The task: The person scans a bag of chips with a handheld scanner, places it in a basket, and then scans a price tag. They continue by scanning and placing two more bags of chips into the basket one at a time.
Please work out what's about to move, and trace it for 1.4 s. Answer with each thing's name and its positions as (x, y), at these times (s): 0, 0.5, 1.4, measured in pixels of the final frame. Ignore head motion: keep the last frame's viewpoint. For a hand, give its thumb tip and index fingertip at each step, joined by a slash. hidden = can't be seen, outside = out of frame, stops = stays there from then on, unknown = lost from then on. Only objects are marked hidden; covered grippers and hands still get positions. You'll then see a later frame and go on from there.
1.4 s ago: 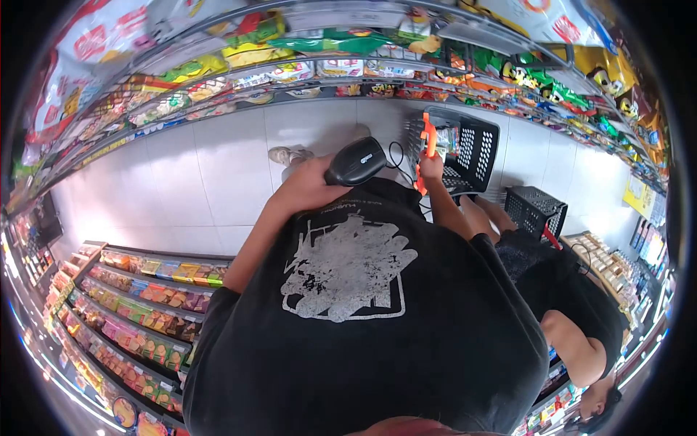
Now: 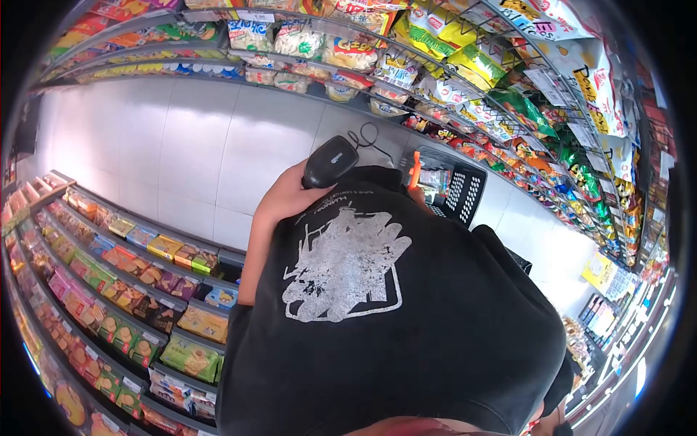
black handheld barcode scanner: (330, 162) (343, 152) (396, 160)
black shopping basket with orange handle: (445, 186) (442, 189) (462, 193)
left hand: (332, 186)/(330, 165) (343, 178)/(344, 157) (389, 179)/(392, 160)

